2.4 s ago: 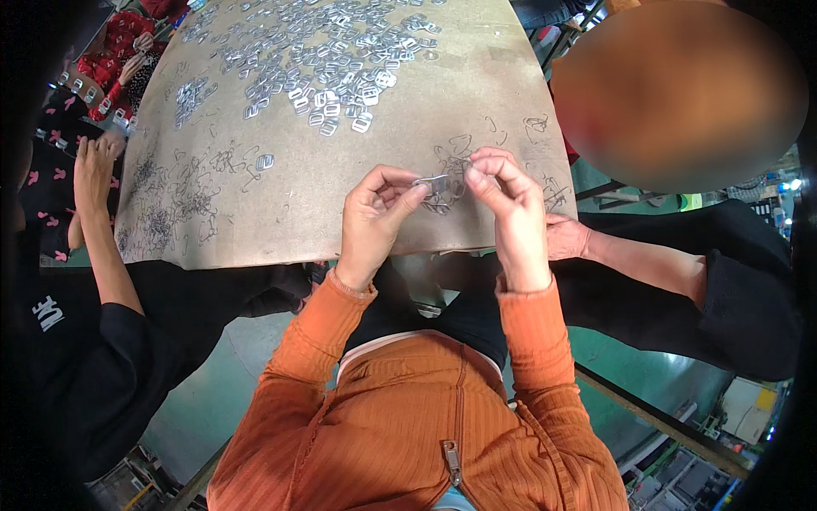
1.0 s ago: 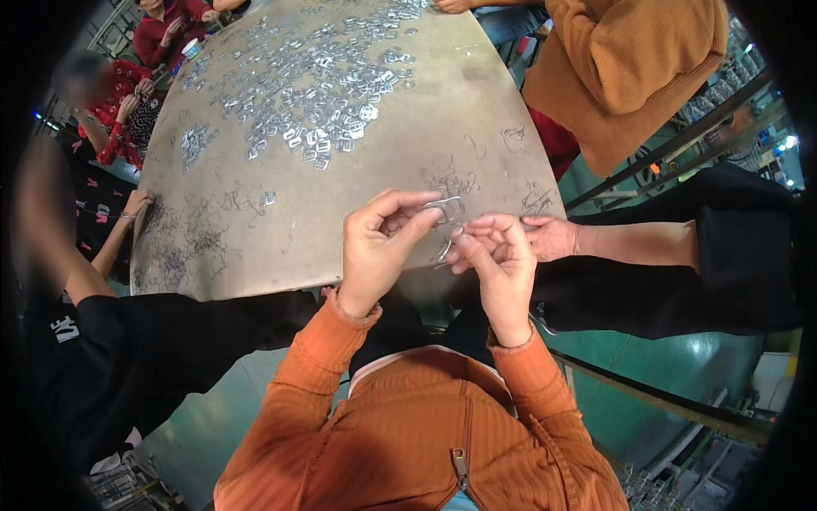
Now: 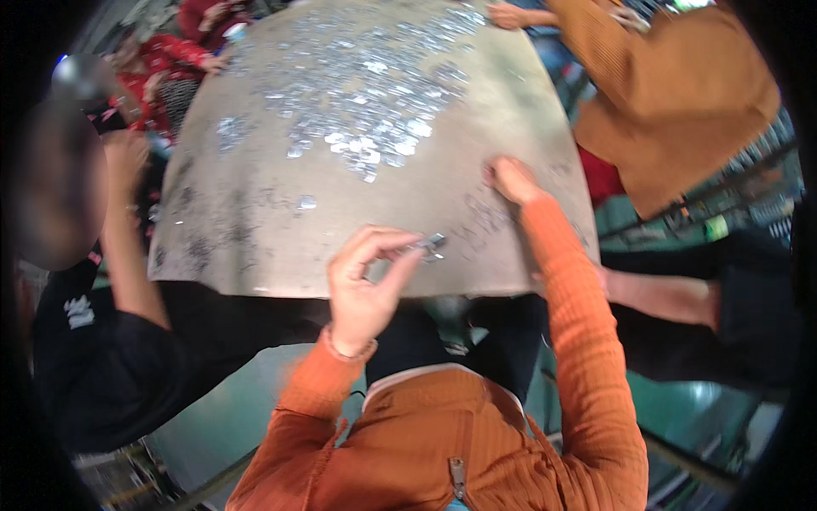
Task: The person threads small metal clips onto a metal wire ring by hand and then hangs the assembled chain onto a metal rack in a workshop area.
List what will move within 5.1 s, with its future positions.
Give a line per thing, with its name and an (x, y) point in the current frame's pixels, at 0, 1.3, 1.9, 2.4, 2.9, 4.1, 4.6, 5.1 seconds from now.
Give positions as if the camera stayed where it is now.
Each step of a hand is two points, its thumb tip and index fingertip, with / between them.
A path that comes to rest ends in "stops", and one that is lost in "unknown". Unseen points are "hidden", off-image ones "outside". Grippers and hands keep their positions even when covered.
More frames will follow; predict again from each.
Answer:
chain of metal buckles and wire hooks: (431, 252) (468, 268) (492, 322) (485, 333) (478, 323) (472, 325) (477, 318) (482, 316)
silver metal buckle: (430, 241) (465, 257) hidden hidden hidden hidden hidden hidden
silver metal buckle: hidden hidden hidden (435, 206) (487, 310) (476, 316) (480, 314) hidden
left hand: (418, 253)/(417, 237) (461, 265)/(458, 255) (400, 154)/(391, 147) (430, 209)/(428, 196) (474, 315)/(472, 305) (466, 324)/(467, 313) (470, 319)/(468, 310) (439, 260)/(438, 255)
right hand: (493, 175)/(494, 177) (487, 251)/(491, 245) (507, 329)/(513, 321) (495, 336)/(500, 329) (482, 328)/(486, 321) (513, 201)/(513, 202) (514, 284)/(515, 279) (501, 319)/(506, 314)

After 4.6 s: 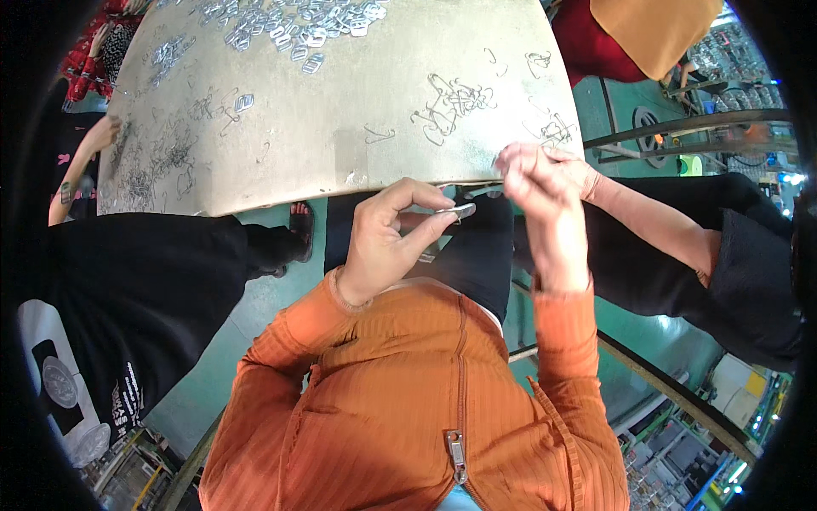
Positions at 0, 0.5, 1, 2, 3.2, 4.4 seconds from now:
silver metal buckle: hidden (312, 60) (334, 63) (470, 200) hidden hidden
left hand: (447, 217)/(444, 205) (403, 148)/(402, 142) (345, 65)/(343, 58) (446, 209)/(453, 195) (361, 38)/(347, 39) (430, 208)/(431, 194)
right hand: (500, 173)/(501, 167) (487, 216)/(493, 209) (480, 211)/(485, 205) (467, 84)/(470, 81) (478, 211)/(487, 203) (447, 221)/(448, 209)

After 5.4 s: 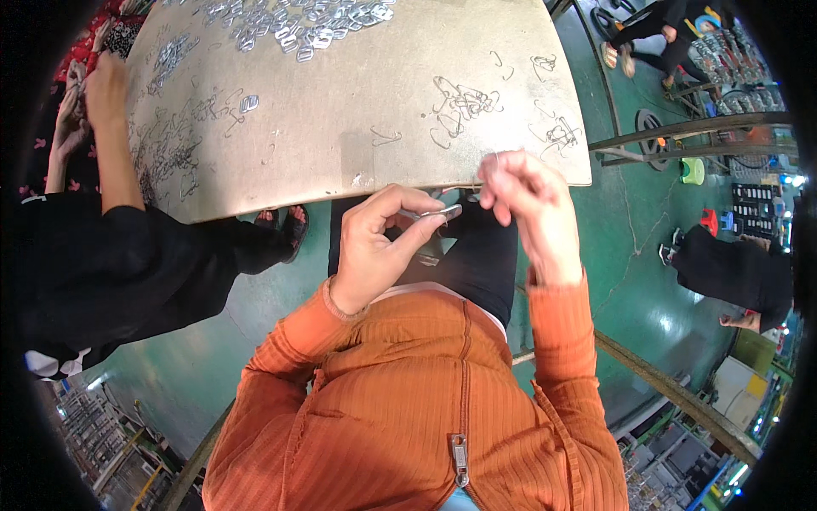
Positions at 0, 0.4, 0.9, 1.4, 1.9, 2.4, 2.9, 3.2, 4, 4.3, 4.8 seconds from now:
chain of metal buckles and wire hooks: (442, 218) (451, 216) (444, 207) (446, 214) (457, 216) (448, 216) (453, 212) (451, 213) (455, 213) (463, 222) (469, 222)
silver metal buckle: hidden hidden hidden (455, 182) (459, 211) (450, 212) (455, 206) hidden hidden hidden hidden
silver metal buckle: hidden hidden hidden hidden hidden hidden hidden hidden (415, 101) (479, 200) (473, 218)
small wire hook: hidden hidden hidden hidden hidden (438, 87) (455, 135) (471, 185) hidden hidden hidden
left hand: (436, 221)/(435, 207) (445, 224)/(445, 211) (326, 39)/(312, 38) (441, 178)/(445, 163) (444, 215)/(453, 202) (440, 219)/(448, 205) (444, 213)/(443, 202) (453, 218)/(448, 205) (403, 103)/(400, 95) (462, 204)/(461, 189) (454, 228)/(457, 215)
right hand: (492, 174)/(491, 179) (466, 214)/(472, 202) (467, 215)/(475, 205) (461, 220)/(467, 210) (480, 140)/(475, 132) (449, 96)/(446, 95) (497, 159)/(497, 161) (471, 200)/(476, 194) (470, 220)/(482, 212) (474, 224)/(483, 217) (469, 92)/(466, 90)

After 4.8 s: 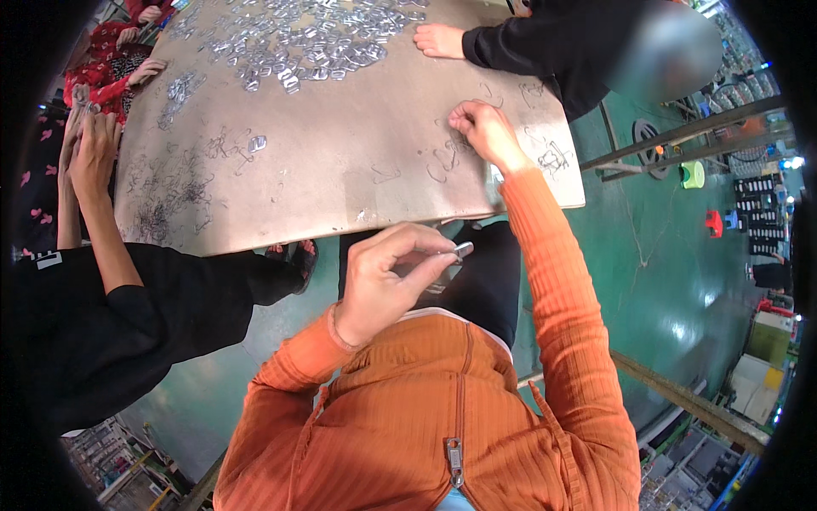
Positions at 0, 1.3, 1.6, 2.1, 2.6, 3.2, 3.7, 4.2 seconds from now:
chain of metal buckles and wire hooks: (458, 253) (438, 250) (442, 252) (451, 249) (453, 251) (452, 246) (439, 246) (436, 250)
silver metal buckle: hidden hidden hidden (418, 176) (460, 233) (452, 244) (438, 245) (436, 245)
left hand: (444, 259)/(446, 248) (342, 125)/(342, 120) (304, 84)/(288, 84) (412, 175)/(418, 169) (454, 241)/(454, 232) (442, 247)/(444, 239) (427, 250)/(431, 240) (432, 252)/(434, 239)
right hand: (457, 126)/(455, 123) (478, 244)/(485, 239) (474, 255)/(482, 251) (464, 250)/(473, 244) (468, 256)/(480, 244) (669, 412)/(672, 376) (677, 274)/(664, 240) (459, 116)/(462, 117)

